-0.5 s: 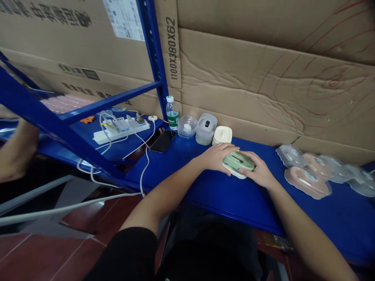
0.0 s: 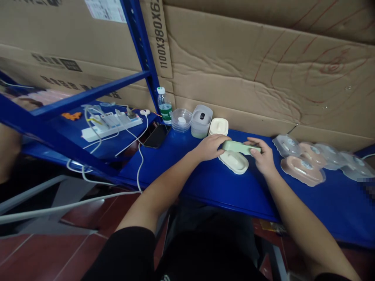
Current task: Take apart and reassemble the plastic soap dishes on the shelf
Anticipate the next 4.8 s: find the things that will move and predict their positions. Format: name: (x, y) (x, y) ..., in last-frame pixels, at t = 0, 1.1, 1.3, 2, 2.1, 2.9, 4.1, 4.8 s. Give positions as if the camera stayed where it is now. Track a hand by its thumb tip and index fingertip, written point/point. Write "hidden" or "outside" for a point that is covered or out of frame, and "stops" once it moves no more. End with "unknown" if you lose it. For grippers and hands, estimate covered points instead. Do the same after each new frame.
green slotted soap dish tray: (239, 148) (203, 106) (203, 111) stops
cream soap dish base: (234, 162) (234, 162) (234, 162) (234, 160) (233, 161) (231, 127) (221, 127) (220, 124)
clear soap dish lid: (304, 167) (304, 167) (304, 167) (304, 167) (304, 167) (304, 167) (304, 170) (239, 146)
pink slotted soap dish tray: (303, 172) (303, 172) (303, 172) (303, 172) (303, 172) (303, 172) (306, 176) (238, 162)
left hand: (227, 150)/(232, 141) (202, 120)/(196, 115) (204, 121)/(196, 111) (205, 124)/(199, 113) (204, 124)/(199, 114) (202, 122)/(200, 114) (224, 136)/(221, 123) (233, 153)/(235, 142)
right hand: (249, 149)/(247, 140) (254, 140)/(253, 139) (250, 143)/(250, 140) (237, 172)/(234, 152) (240, 180)/(233, 157) (233, 139)/(234, 136) (260, 164)/(266, 152) (234, 159)/(236, 138)

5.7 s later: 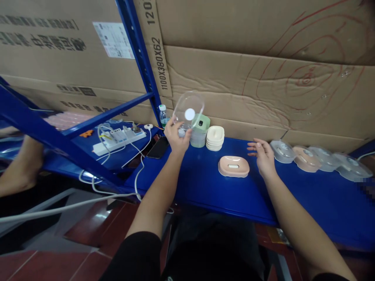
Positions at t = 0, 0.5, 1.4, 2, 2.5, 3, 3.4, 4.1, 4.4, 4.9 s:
clear soap dish lid: (189, 112) (180, 127) (185, 131) stops
pink slotted soap dish tray: (234, 166) (234, 166) (227, 166) (229, 161) (231, 150) (239, 153) (227, 132) (201, 122) stops
cream soap dish base: hidden hidden hidden (231, 169) (231, 169) (231, 169) (231, 169) (231, 169) (229, 167) (233, 156)
left hand: (190, 129)/(184, 123) (185, 130)/(177, 122) (228, 173)/(229, 153) (223, 177)/(228, 143) (220, 151)/(217, 150) (231, 170)/(231, 141) (223, 146)/(215, 135) (205, 132)/(199, 120) (205, 131)/(196, 119) (221, 149)/(220, 147)
right hand: (257, 143)/(254, 141) (245, 150)/(241, 148) (228, 181)/(224, 159) (228, 173)/(229, 152) (236, 157)/(237, 145) (250, 146)/(250, 146) (250, 145)/(249, 142) (233, 159)/(232, 152) (228, 178)/(226, 158) (233, 164)/(233, 153)

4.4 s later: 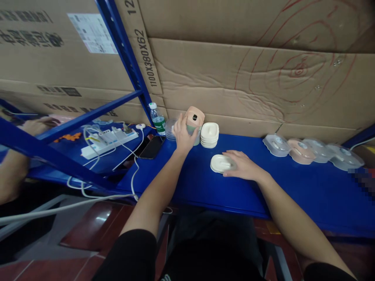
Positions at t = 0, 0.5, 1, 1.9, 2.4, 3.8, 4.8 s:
cream soap dish base: (223, 163) (225, 153) (234, 148) (170, 110) (175, 123) stops
clear soap dish lid: (277, 144) (277, 144) (277, 144) (277, 144) (277, 144) (241, 150) (240, 146)
gray slotted soap dish tray: (277, 148) (277, 148) (277, 148) (277, 148) (277, 148) (240, 155) (238, 157)
left hand: (198, 128)/(188, 116) (215, 146)/(214, 143) (226, 163)/(226, 145) (175, 124)/(164, 116) (174, 126)/(169, 120) (176, 127)/(167, 119) (222, 152)/(228, 146)
right hand: (223, 175)/(221, 154) (227, 160)/(228, 148) (247, 139)/(244, 142) (245, 140)/(240, 143) (250, 139)/(250, 138) (238, 159)/(240, 143) (245, 152)/(240, 145)

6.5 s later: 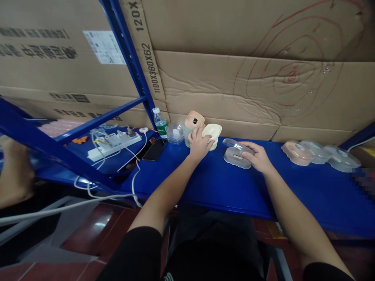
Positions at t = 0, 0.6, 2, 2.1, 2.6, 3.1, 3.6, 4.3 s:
clear soap dish lid: (237, 146) (237, 140) (175, 128) stops
gray slotted soap dish tray: (237, 158) (237, 158) (237, 158) (236, 158) (232, 156) (228, 153) (238, 151) (196, 118)
left hand: (213, 141)/(211, 139) (214, 145)/(217, 144) (171, 129)/(177, 128) (171, 131)/(177, 130) (203, 138)/(202, 134) (222, 163)/(219, 148) (228, 166)/(231, 154) (204, 126)/(193, 114)
right hand: (240, 153)/(237, 144) (246, 144)/(240, 138) (237, 154)/(237, 142) (236, 155)/(237, 144) (233, 167)/(233, 149) (231, 165)/(230, 144) (252, 139)/(246, 142) (237, 148)/(237, 142)

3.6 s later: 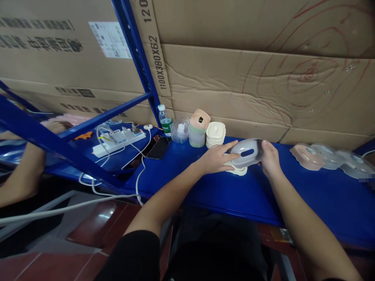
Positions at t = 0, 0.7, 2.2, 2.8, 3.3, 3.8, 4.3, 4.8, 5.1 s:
gray slotted soap dish tray: (246, 153) (203, 117) stops
cream soap dish base: (237, 170) (237, 170) (242, 152) (245, 147) (217, 130) stops
clear soap dish lid: (308, 154) (308, 154) (308, 154) (308, 154) (308, 154) (301, 149) (252, 149) (237, 155) (244, 156)
pink slotted soap dish tray: (307, 158) (307, 158) (307, 158) (307, 158) (307, 158) (299, 151) (251, 154) (239, 163) (239, 163)
left hand: (235, 169)/(239, 156) (211, 126)/(199, 112) (229, 157)/(231, 149) (231, 160)/(232, 151) (218, 140)/(216, 138) (219, 146)/(220, 140) (223, 151)/(223, 148) (226, 153)/(228, 149) (236, 176)/(239, 156)
right hand: (262, 141)/(254, 144) (245, 150)/(245, 144) (245, 158)/(243, 146) (260, 140)/(254, 141) (250, 147)/(251, 136) (290, 148)/(300, 145) (251, 158)/(253, 146) (244, 154)/(243, 149) (255, 144)/(253, 151)

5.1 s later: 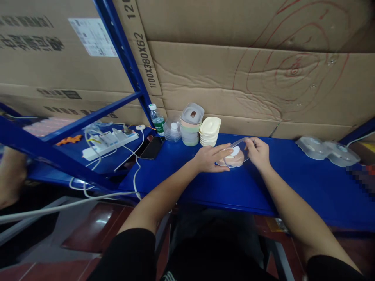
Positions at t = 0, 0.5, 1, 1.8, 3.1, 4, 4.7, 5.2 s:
clear soap dish lid: (236, 151) (182, 109) (160, 108) (172, 128) stops
pink slotted soap dish tray: (232, 159) (232, 159) (232, 159) (227, 156) (227, 153) (232, 145) (195, 111) (195, 110)
left hand: (229, 171)/(231, 151) (186, 132)/(178, 125) (163, 122)/(157, 121) (174, 124)/(166, 118) (222, 167)/(224, 144) (225, 163)/(225, 140) (198, 121)/(189, 110) (207, 135)/(206, 130)
right hand: (246, 139)/(245, 146) (245, 142)/(244, 132) (241, 144)/(240, 134) (229, 166)/(228, 147) (229, 161)/(227, 147) (244, 138)/(242, 141) (232, 149)/(232, 142) (230, 176)/(224, 154)

